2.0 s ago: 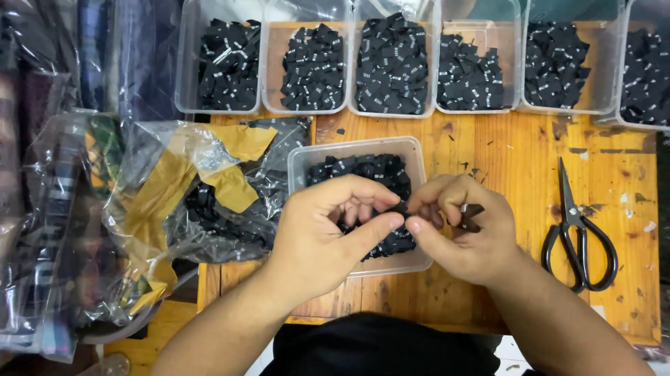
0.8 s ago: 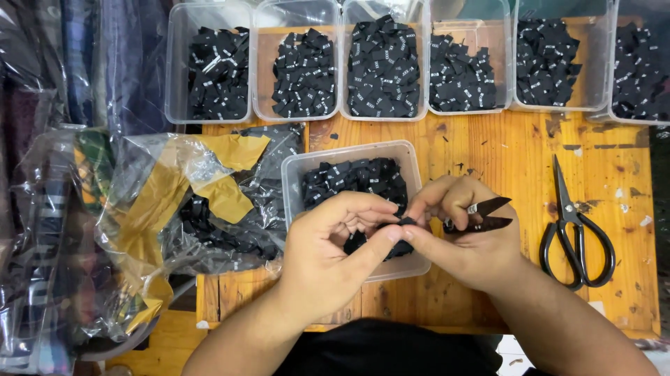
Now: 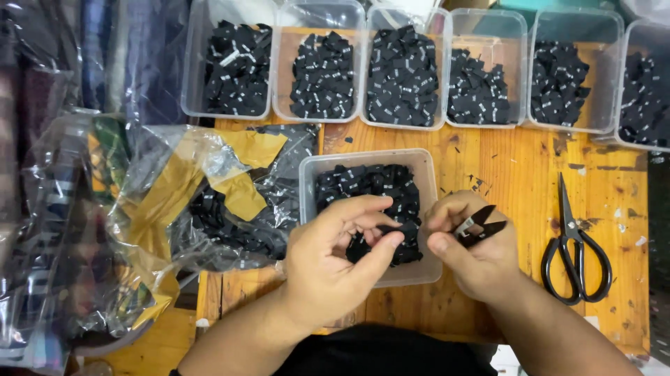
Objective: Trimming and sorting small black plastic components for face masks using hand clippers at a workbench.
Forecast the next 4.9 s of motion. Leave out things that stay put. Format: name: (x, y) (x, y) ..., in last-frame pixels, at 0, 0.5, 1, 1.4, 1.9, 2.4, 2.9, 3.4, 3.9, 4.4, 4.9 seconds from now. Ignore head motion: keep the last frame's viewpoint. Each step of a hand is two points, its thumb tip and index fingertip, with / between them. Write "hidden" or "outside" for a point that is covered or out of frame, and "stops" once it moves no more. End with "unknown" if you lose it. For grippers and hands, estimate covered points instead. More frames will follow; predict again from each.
black thread snips: (476, 228) (474, 236) (462, 232) (427, 232) stops
small black fabric label: (405, 229) (412, 232) (398, 228) (387, 211) (387, 211) (389, 213) (387, 218) stops
left hand: (398, 238)/(387, 199) (401, 237)/(408, 236) (393, 237)/(377, 211) (385, 223)/(385, 198) (380, 216)/(380, 205) (383, 219)/(384, 208) (383, 223)/(384, 212) stops
right hand: (431, 235)/(432, 226) (426, 235)/(422, 230) (473, 254)/(420, 224) (434, 245)/(409, 217) (420, 239)/(412, 220) (418, 241)/(413, 216) (419, 245)/(414, 218) stops

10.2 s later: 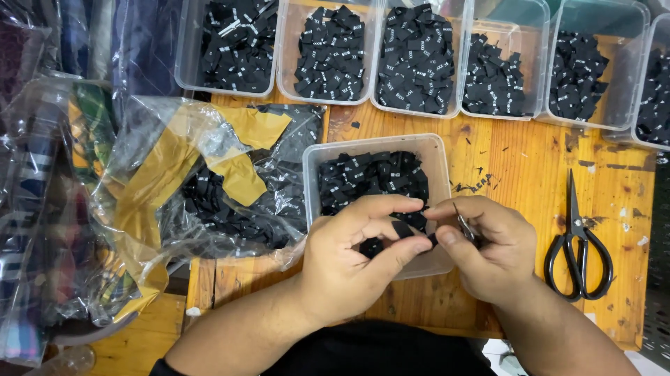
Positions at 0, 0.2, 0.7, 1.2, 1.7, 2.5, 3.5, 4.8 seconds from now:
black thread snips: (467, 227) (467, 227) (493, 205) (500, 203) (502, 209) (467, 245) (462, 240) (459, 237)
clear square plastic tub of black labels: (378, 208) (378, 208) (378, 208) (376, 208) (377, 208) (395, 203) stops
small black fabric label: (403, 229) (391, 221) (373, 210) hidden hidden (421, 237) (420, 230) (416, 237)
left hand: (425, 244)/(415, 202) (417, 235)/(415, 199) (399, 217)/(400, 190) (348, 241)/(348, 261) (344, 234)/(352, 251) (404, 230)/(409, 215) (419, 235)/(414, 234) (409, 240)/(416, 244)
right hand: (442, 228)/(434, 215) (438, 237)/(433, 214) (471, 201)/(460, 203) (469, 200)/(463, 192) (466, 203)/(461, 195) (426, 251)/(428, 250) (423, 247)/(420, 243) (480, 237)/(424, 240)

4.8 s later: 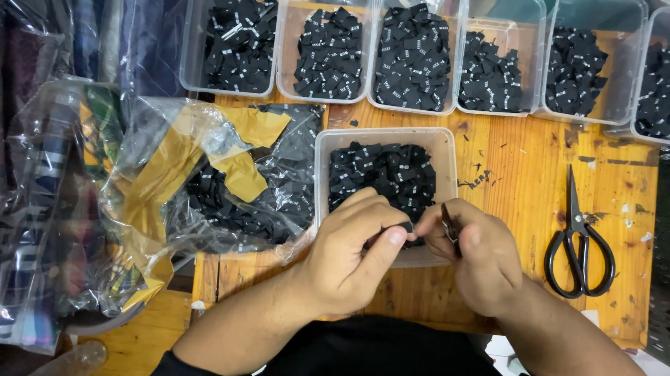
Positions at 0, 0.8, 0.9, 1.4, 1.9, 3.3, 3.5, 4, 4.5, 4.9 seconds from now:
black thread snips: (451, 230) (430, 240) stops
left hand: (399, 230)/(407, 236) (401, 234)/(410, 231) (403, 235)/(411, 231) (407, 239)/(416, 230) (403, 234)/(411, 233) (406, 239)/(416, 236) stops
right hand: (470, 228)/(418, 233) (424, 254)/(415, 251) (424, 254)/(417, 251) (426, 252)/(416, 249) (422, 252)/(413, 247) (424, 254)/(414, 249) stops

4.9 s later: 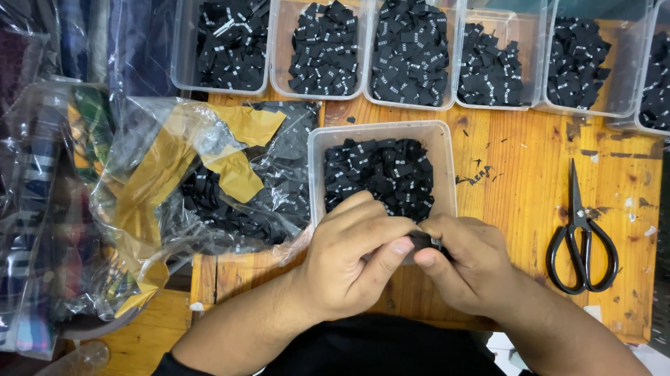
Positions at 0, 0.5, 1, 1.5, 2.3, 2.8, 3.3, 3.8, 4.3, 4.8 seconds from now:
black thread snips: (431, 242) (431, 241) (432, 242) (432, 241) (448, 221) (455, 227) (471, 216) stops
small black fabric label: (414, 235) (413, 234) (415, 235) (415, 235) (404, 227) (416, 238) (422, 233) (426, 230) (392, 211) (222, 86)
left hand: (404, 242)/(415, 237) (404, 241)/(415, 237) (406, 241)/(415, 237) (408, 241)/(416, 237) (398, 230)/(395, 241) (422, 249)/(406, 251) (425, 244)/(409, 212) (418, 237)/(413, 228) (393, 214)/(395, 218) (228, 80)/(227, 75)
right hand: (422, 258)/(414, 245) (422, 256)/(413, 246) (424, 255)/(416, 247) (423, 255)/(416, 249) (447, 236)/(434, 241) (439, 244)/(420, 225) (444, 223)/(440, 234) (441, 222)/(438, 232) (451, 228)/(435, 206) (448, 228)/(432, 207)

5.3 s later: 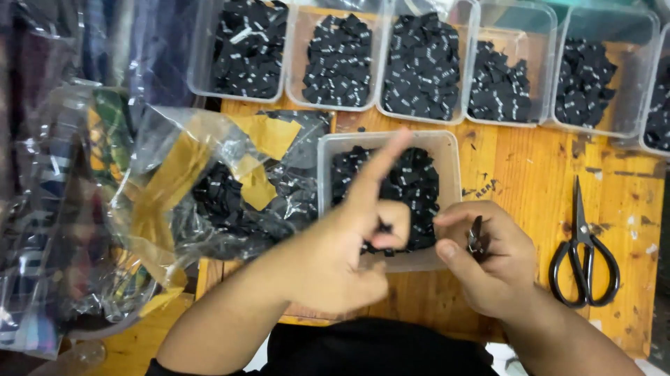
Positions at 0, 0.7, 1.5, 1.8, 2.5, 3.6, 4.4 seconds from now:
black thread snips: (476, 239) (474, 227) (501, 207) (500, 206) (495, 207) (474, 223) (473, 221)
small black fabric label: hidden (419, 233) (447, 228) (448, 224) (445, 221) (431, 225) (432, 230)
left hand: (385, 267)/(405, 134) (433, 260)/(440, 171) (437, 246)/(447, 226) (424, 239)/(448, 229) (431, 233)/(437, 227) (429, 226)/(430, 215) (428, 236)/(439, 221)
right hand: (443, 242)/(441, 221) (431, 234)/(434, 231) (464, 219)/(459, 218) (464, 218)/(456, 217) (460, 217)/(455, 219) (435, 238)/(434, 225) (439, 236)/(436, 233)

